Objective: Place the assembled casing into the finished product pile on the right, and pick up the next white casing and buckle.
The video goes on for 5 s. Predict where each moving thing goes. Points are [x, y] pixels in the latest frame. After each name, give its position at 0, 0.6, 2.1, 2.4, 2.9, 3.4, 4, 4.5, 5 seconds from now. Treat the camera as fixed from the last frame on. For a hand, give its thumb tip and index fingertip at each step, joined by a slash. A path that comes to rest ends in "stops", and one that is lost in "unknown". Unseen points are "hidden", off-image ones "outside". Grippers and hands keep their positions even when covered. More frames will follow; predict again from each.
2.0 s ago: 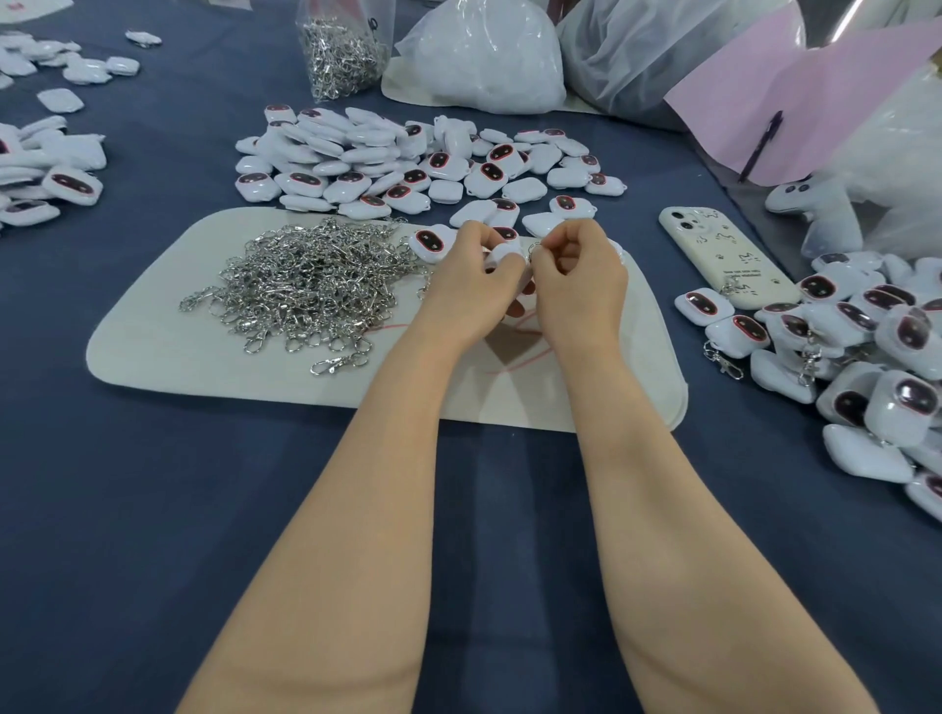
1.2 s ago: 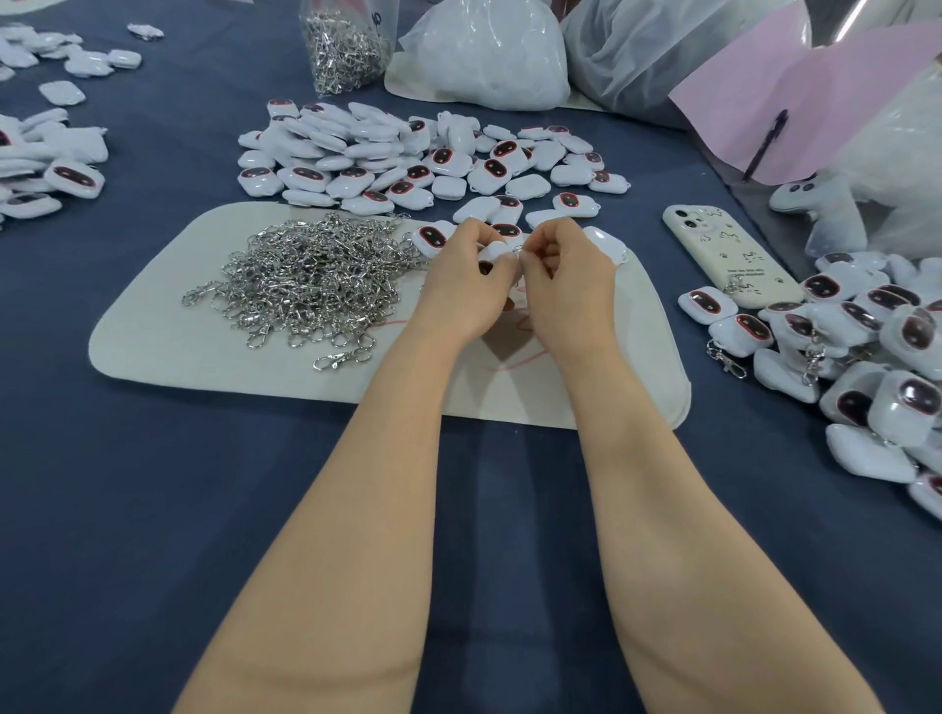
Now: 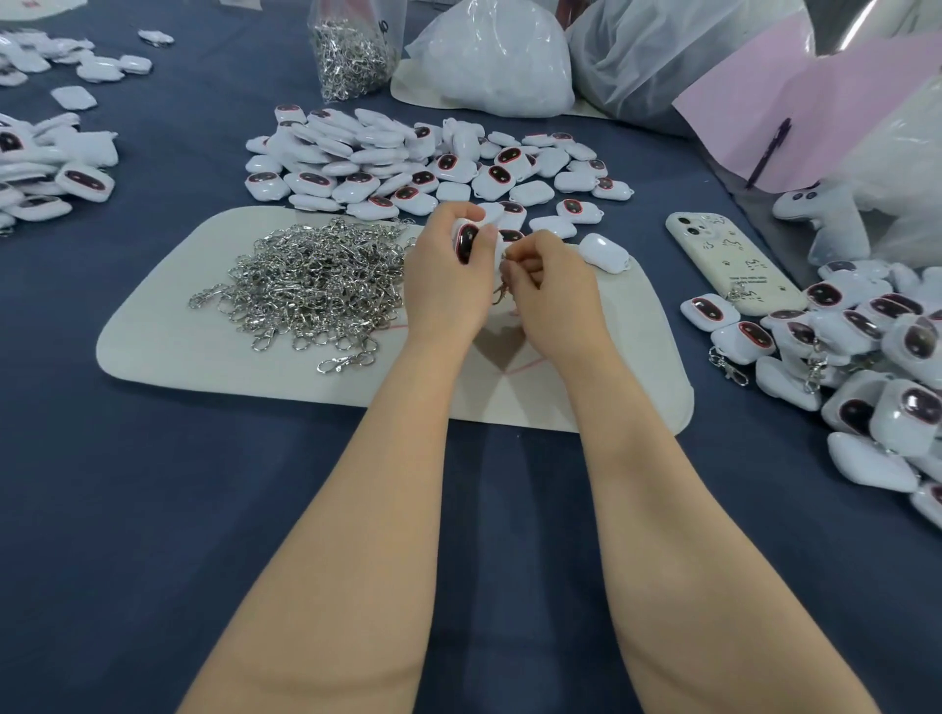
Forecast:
white casing with dark red face: [474, 241] [474, 248] [479, 238] [490, 241] [481, 233] [495, 233] [854, 214] hidden hidden
silver metal buckle: [500, 286] [493, 266] [505, 262] [516, 266] [515, 253] [518, 293] hidden hidden hidden
left hand: [485, 222]/[485, 214] [459, 227]/[460, 240] [472, 218]/[473, 227] [483, 222]/[485, 234] [493, 217]/[477, 211] [497, 223]/[514, 233] [831, 183]/[845, 221] outside [626, 199]/[629, 208]
right hand: [510, 264]/[503, 257] [497, 264]/[498, 244] [515, 241]/[514, 240] [529, 229]/[523, 228] [526, 250]/[515, 256] [523, 235]/[518, 228] [879, 220]/[876, 211] [934, 284]/[928, 270] [614, 247]/[616, 220]

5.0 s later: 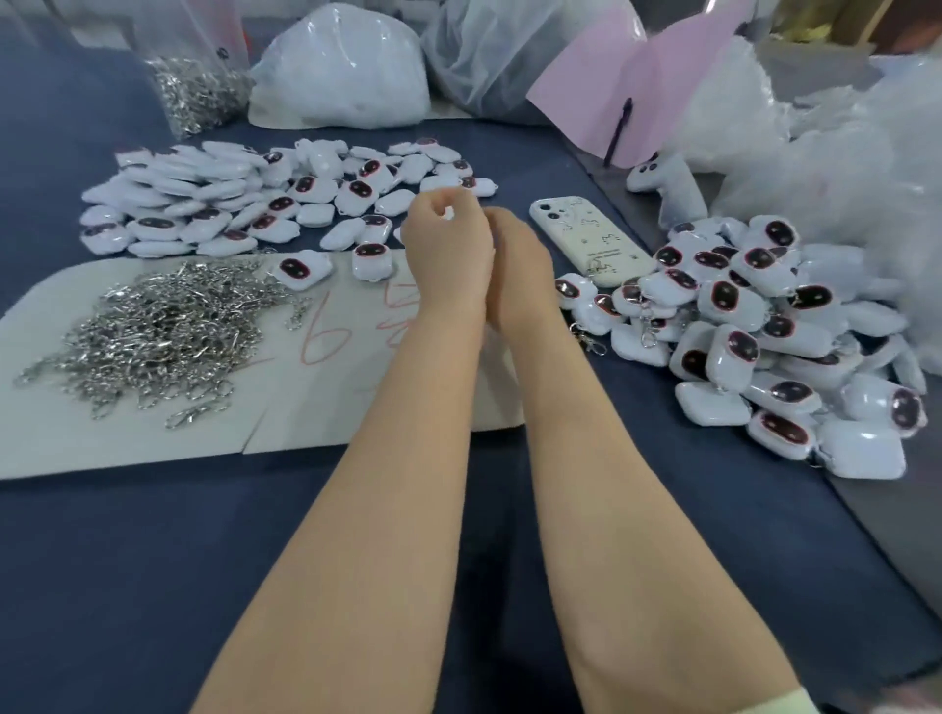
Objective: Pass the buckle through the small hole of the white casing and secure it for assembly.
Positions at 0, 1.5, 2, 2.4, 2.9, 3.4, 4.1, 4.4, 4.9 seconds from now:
white casing with dark red face: hidden [296, 204] [333, 276] [351, 268] [378, 269] [365, 270] [349, 246] stops
bunch of silver buckles: hidden [279, 323] [313, 343] stops
silver metal buckle: hidden hidden [382, 258] [402, 248] [413, 241] [406, 247] [381, 252] [381, 256] [381, 263]
left hand: [459, 199]/[469, 206] [286, 197]/[285, 199] [327, 272]/[324, 276] [351, 259]/[361, 226] [399, 259]/[395, 255] [381, 250]/[382, 261] [364, 250]/[368, 252] stops
right hand: [468, 245]/[467, 218] [337, 305]/[334, 293] [388, 260]/[378, 257] [408, 246]/[398, 249] [420, 237]/[416, 236] [418, 242]/[419, 241] [387, 252]/[379, 247] [385, 255]/[382, 248] [385, 260]/[384, 255]

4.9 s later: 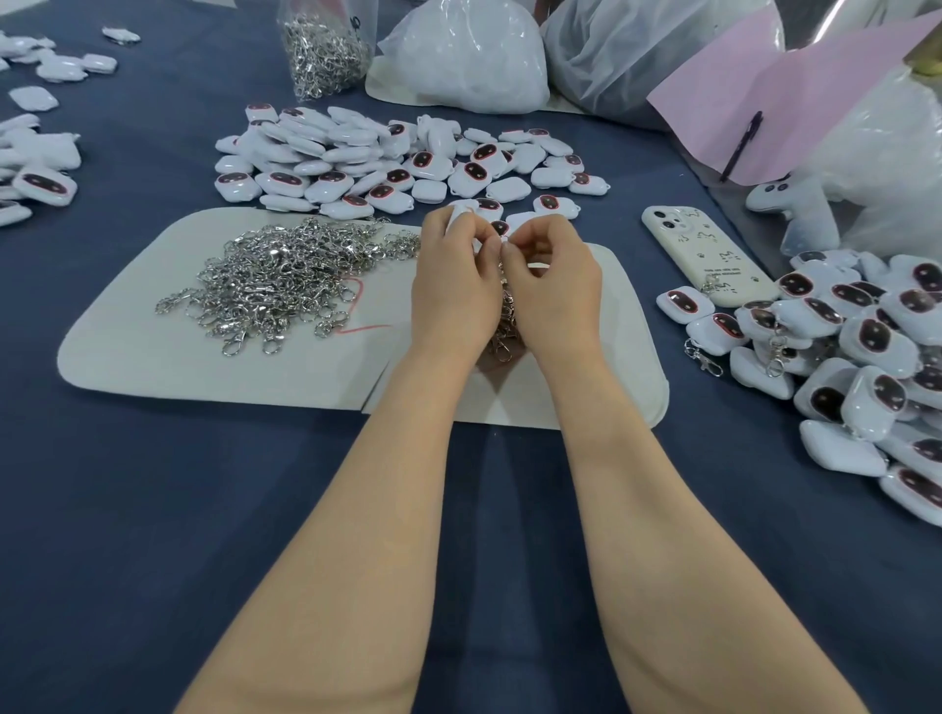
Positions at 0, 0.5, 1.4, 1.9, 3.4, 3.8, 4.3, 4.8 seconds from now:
white casing with dark red face: [464, 224] [462, 225] [462, 226] [463, 228] [461, 231] [467, 236] [464, 248] [471, 253]
left hand: [487, 234]/[490, 237] [484, 235]/[490, 239] [487, 238]/[489, 240] [483, 240]/[485, 241] [483, 241]/[486, 241] [498, 251]/[496, 246] [484, 232]/[490, 234] [485, 239]/[492, 244]

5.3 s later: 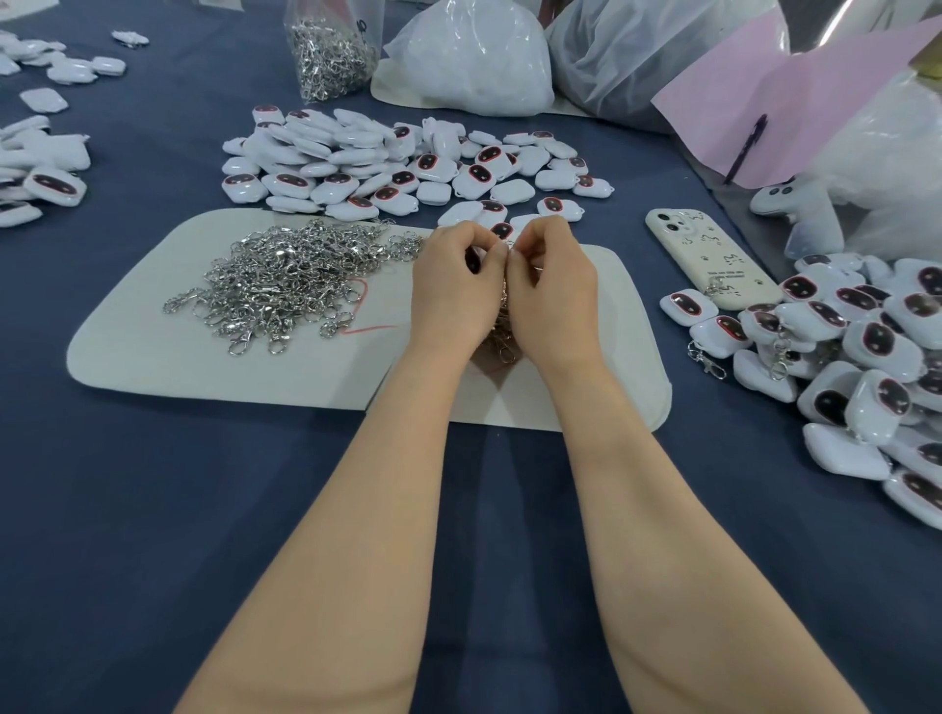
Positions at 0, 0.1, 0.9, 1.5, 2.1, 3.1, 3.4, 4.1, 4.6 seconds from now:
white casing with dark red face: [475, 259] [478, 260] [482, 255] [494, 244] [482, 233] [496, 240] [474, 246] [477, 221] [472, 233]
silver metal buckle: [509, 250] [515, 251] [510, 261] [517, 227] hidden hidden [500, 241] [503, 237] [505, 235]
left hand: [497, 245]/[503, 249] [502, 243]/[506, 241] [498, 259]/[485, 236] [497, 237]/[500, 236] [494, 227]/[495, 209] [508, 232]/[511, 208] [460, 234]/[470, 247] [487, 209]/[496, 195] [459, 220]/[466, 229]
right hand: [517, 252]/[515, 249] [522, 253]/[524, 248] [521, 264]/[512, 258] [526, 226]/[521, 214] [518, 260]/[508, 253] [528, 268]/[511, 272] [507, 244]/[503, 236] [522, 244]/[511, 254] [511, 235]/[504, 232]

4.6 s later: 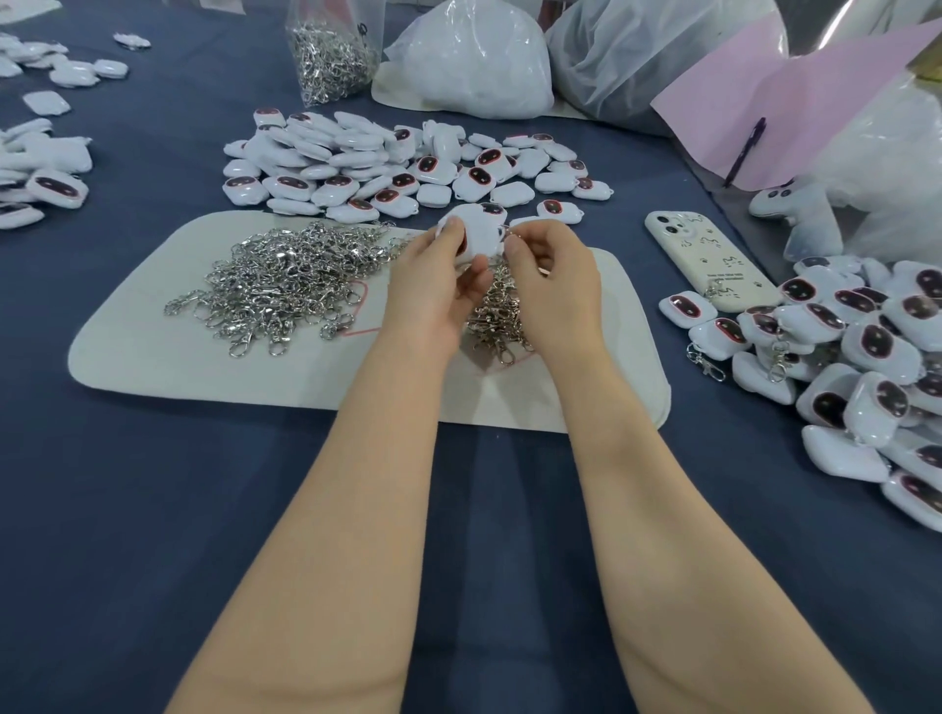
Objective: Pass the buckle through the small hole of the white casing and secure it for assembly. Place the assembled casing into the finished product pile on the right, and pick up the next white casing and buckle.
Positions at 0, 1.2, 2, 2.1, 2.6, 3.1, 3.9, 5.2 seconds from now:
white casing with dark red face: [473, 236] [700, 217] hidden hidden hidden hidden hidden hidden
silver metal buckle: [505, 237] [700, 273] hidden hidden hidden hidden hidden hidden
white casing with dark red face: [504, 241] [504, 241] [504, 241] [504, 241] [493, 243] [485, 244] [471, 246] [483, 252]
left hand: [459, 223]/[467, 232] [696, 194]/[685, 197] [866, 253]/[852, 248] [811, 217]/[813, 213] [450, 203]/[459, 195] [477, 226]/[481, 235] [474, 241]/[455, 226] [510, 248]/[513, 245]
right hand: [511, 238]/[504, 235] [748, 209]/[740, 203] [932, 298]/outside [885, 263]/[892, 226] [495, 259]/[497, 233] [495, 265]/[489, 254] [521, 276]/[526, 249] [557, 257]/[539, 241]

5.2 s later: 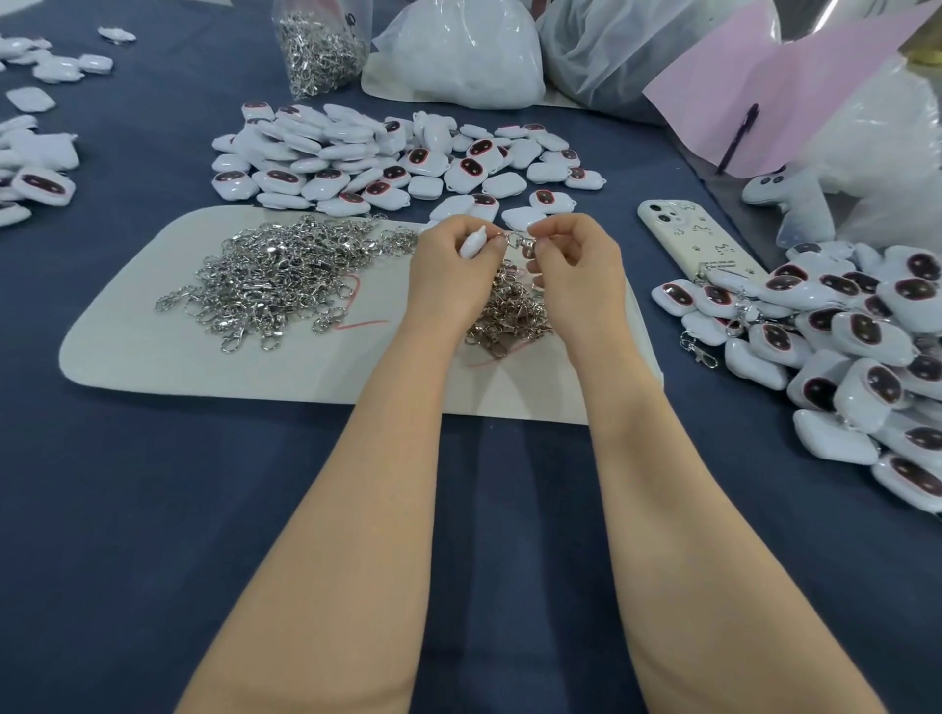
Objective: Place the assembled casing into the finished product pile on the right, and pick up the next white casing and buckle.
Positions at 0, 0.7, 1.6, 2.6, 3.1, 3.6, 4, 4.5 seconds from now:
silver metal buckle: [520, 243] [513, 247] [502, 262] [519, 241] [518, 248] [521, 237] stops
left hand: [501, 238]/[504, 236] [501, 246]/[513, 236] [505, 220]/[493, 229] [506, 233]/[512, 239] stops
right hand: [548, 247]/[529, 230] [524, 241]/[512, 233] [510, 254]/[510, 257] [518, 236]/[527, 231] [512, 248]/[520, 246] [520, 240]/[528, 239] stops

